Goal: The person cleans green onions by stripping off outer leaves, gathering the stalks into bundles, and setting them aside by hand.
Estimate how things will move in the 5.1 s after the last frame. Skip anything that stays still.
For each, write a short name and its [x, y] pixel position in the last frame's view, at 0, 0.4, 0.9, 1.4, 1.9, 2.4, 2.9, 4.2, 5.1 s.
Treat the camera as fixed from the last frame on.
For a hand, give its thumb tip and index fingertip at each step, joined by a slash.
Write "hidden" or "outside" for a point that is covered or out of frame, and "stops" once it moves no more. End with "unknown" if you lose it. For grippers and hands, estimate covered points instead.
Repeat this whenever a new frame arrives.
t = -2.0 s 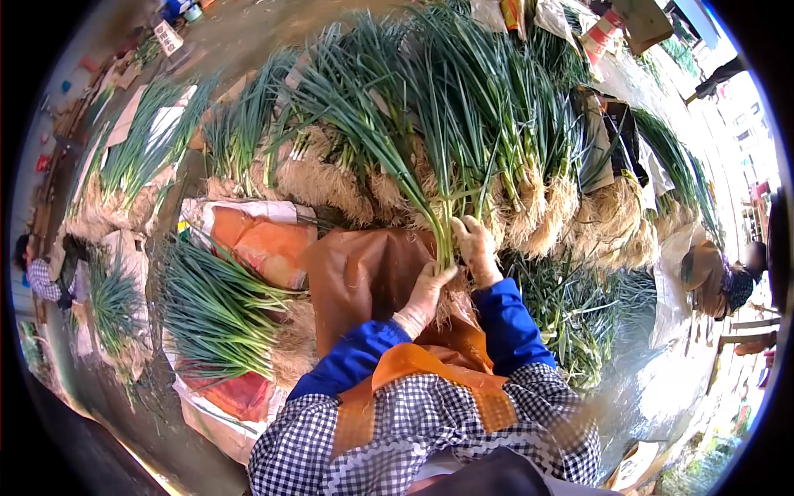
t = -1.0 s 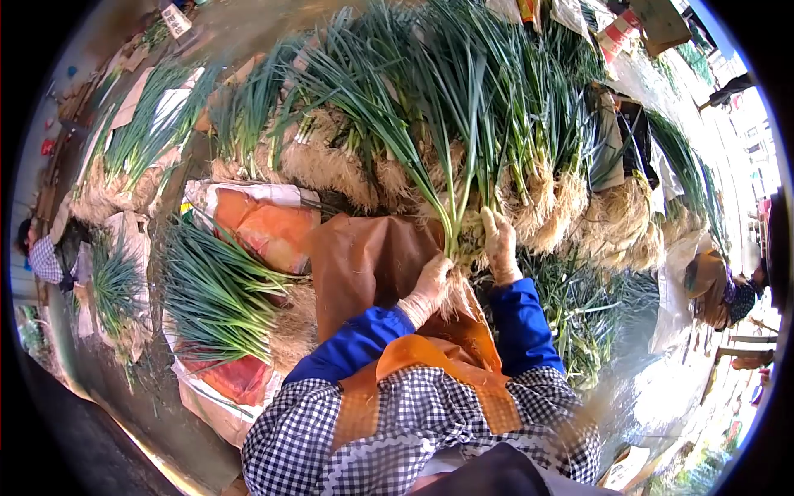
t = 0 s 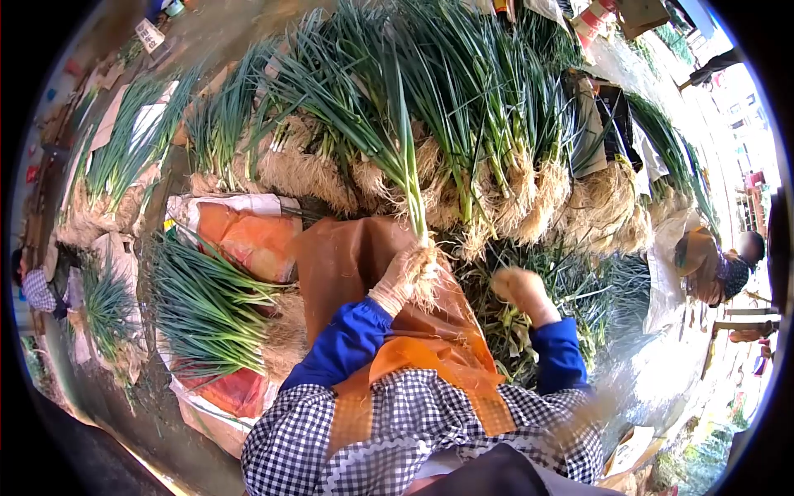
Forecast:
bunch of green onions with roots: [404, 180] [400, 184] [409, 190] [410, 191] [413, 196] [429, 204] [419, 198] stops
green onion stalk: [466, 186] [466, 186] [469, 184] [467, 185] [475, 183] [515, 195] [481, 187] hidden hidden
left hand: [422, 241]/[431, 243] [438, 247]/[438, 234] [443, 252]/[441, 247] [458, 257]/[459, 247] [455, 255]/[454, 248] [474, 275]/[477, 265] [461, 264]/[461, 265] [455, 267]/[452, 258] [453, 277]/[452, 255]
right hand: [488, 281]/[496, 280] [477, 203]/[476, 205] [477, 234]/[488, 229] [466, 233]/[461, 233] [473, 216]/[468, 222] [499, 239]/[490, 244] [470, 219]/[476, 228] [514, 285]/[518, 283] [442, 262]/[439, 238]

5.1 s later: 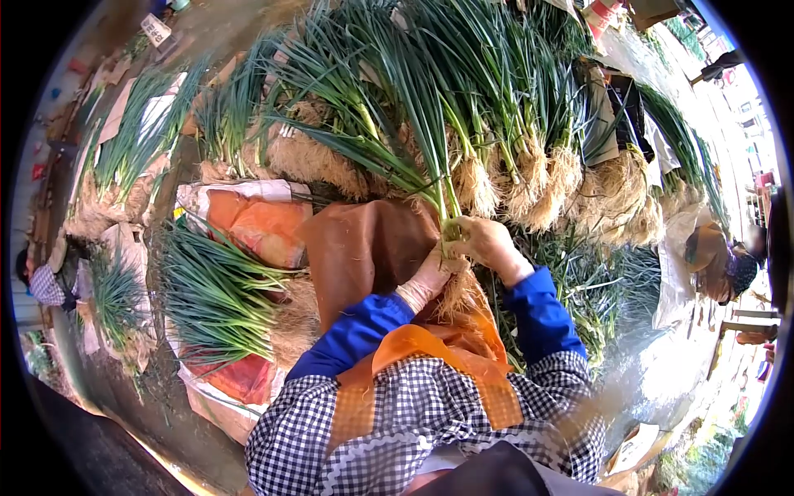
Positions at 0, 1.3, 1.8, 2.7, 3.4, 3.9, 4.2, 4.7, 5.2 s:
bunch of green onions with roots: [424, 184] [420, 176] [366, 155] [394, 191] [399, 191] [363, 178] [372, 177] [389, 188] [393, 191]
green onion stalk: [460, 130] [460, 130] [455, 112] [457, 173] [454, 171] [385, 136] hidden hidden hidden
green onion stalk: hidden hidden hidden [471, 150] [471, 150] [471, 150] [470, 137] [458, 162] [457, 163]
left hand: [463, 261]/[463, 239] [457, 245]/[463, 236] [430, 211]/[431, 209] [459, 244]/[462, 240] [454, 240]/[459, 232] [421, 223]/[425, 203] [439, 222]/[439, 213] [450, 240]/[457, 234] [447, 239]/[452, 236]
right hand: [452, 245]/[449, 221] [587, 280]/[592, 286] [463, 145]/[475, 145] [503, 248]/[501, 259] [484, 317]/[482, 313] [484, 259]/[471, 244] [471, 184]/[492, 181] [472, 181]/[465, 185] [503, 245]/[510, 226]

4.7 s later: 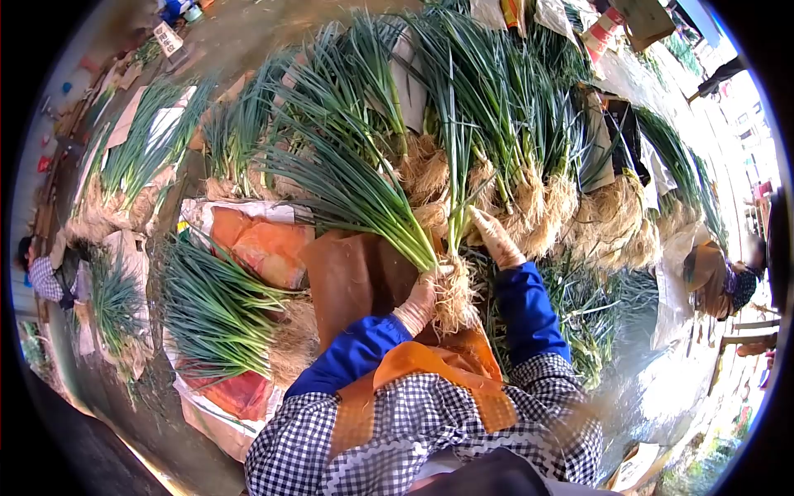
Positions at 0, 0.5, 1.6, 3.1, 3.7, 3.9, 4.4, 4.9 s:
bunch of green onions with roots: [390, 216] [394, 218] [390, 217] [408, 213] [408, 214] [405, 214] [410, 208] [386, 207]
left hand: [447, 267]/[455, 261] [445, 266]/[450, 263] [446, 264]/[447, 255] [466, 277]/[467, 274] [466, 279]/[468, 274] [463, 277]/[466, 272] [465, 261]/[468, 261] [439, 255]/[452, 244]
right hand: [470, 210]/[463, 214] [499, 272]/[506, 254] [478, 288]/[471, 298] [477, 236]/[481, 235] [453, 244]/[465, 228] [471, 279]/[460, 280] [462, 246]/[459, 241] [478, 233]/[473, 236]

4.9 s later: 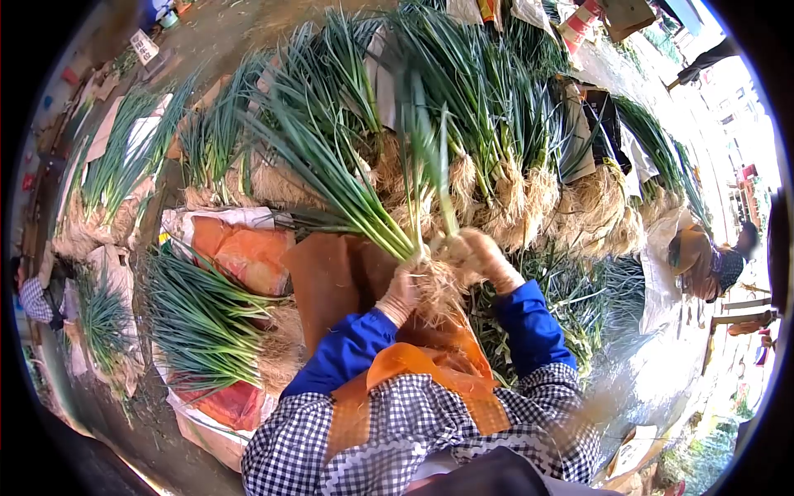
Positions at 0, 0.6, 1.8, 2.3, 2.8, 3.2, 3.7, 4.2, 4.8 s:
bunch of green onions with roots: [365, 208] [386, 214] [387, 217] [385, 213] [390, 219] [386, 208] [403, 216] [399, 217] [392, 207]
green onion stalk: hidden hidden [484, 189] [484, 189] [484, 189] [491, 189] [472, 209] [477, 202] [466, 188]
left hand: [421, 254]/[434, 243] [447, 277]/[451, 267] [434, 266]/[437, 260] [439, 265]/[442, 264] [435, 271]/[445, 265] [413, 271]/[433, 249] [452, 282]/[456, 275] [447, 274]/[453, 267] [433, 259]/[442, 251]
right hand: [459, 230]/[455, 233] [469, 241]/[470, 241] [525, 291]/[532, 280] [588, 155]/[586, 148] [542, 298]/[545, 295] [484, 221]/[490, 219] [464, 231]/[470, 226] [492, 282]/[481, 279] [515, 349]/[512, 352]

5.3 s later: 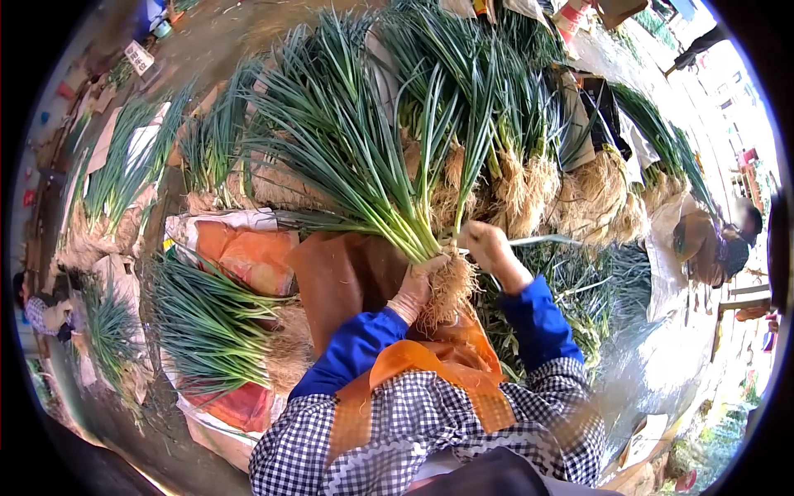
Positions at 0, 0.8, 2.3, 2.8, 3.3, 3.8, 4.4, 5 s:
thin green onion stalk: hidden hidden hidden hidden hidden [496, 190] [464, 204] hidden
left hand: [443, 260]/[445, 249] [445, 256]/[445, 246] [431, 261]/[443, 242] [425, 241]/[440, 236] [428, 245]/[443, 235] [425, 249]/[439, 237] [415, 251]/[433, 232] [403, 251]/[425, 237]
right hand: [458, 250]/[458, 246] [457, 199]/[464, 197] [454, 234]/[457, 227] [455, 290]/[455, 287] [459, 262]/[462, 253] [499, 248]/[504, 248] [533, 254]/[530, 266] [586, 264]/[582, 261]

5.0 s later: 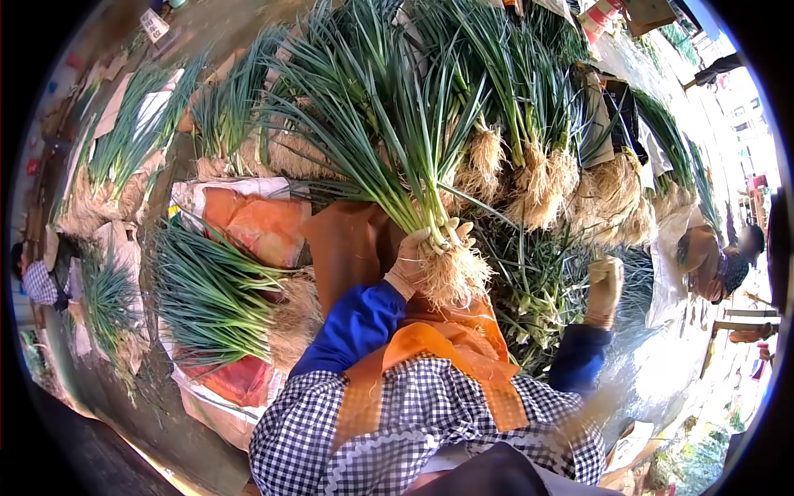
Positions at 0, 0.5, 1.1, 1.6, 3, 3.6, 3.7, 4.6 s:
bunch of green onions with roots: [412, 186] [317, 206] [179, 273] [185, 278] [218, 223] [222, 263] [170, 269] [231, 314]
left hand: [429, 229]/[452, 216] [303, 219]/[335, 187] [137, 277]/[139, 244] [142, 280]/[142, 249] [135, 265]/[134, 240] [123, 271]/[121, 250] [116, 276]/[113, 256] [264, 294]/[262, 298]
right hand: [605, 260]/[601, 258] [415, 163]/[410, 149] [261, 240]/[257, 242] [308, 196]/[305, 201] [485, 214]/[484, 196] [485, 200]/[474, 214] [521, 189]/[518, 208] [561, 304]/[565, 303]

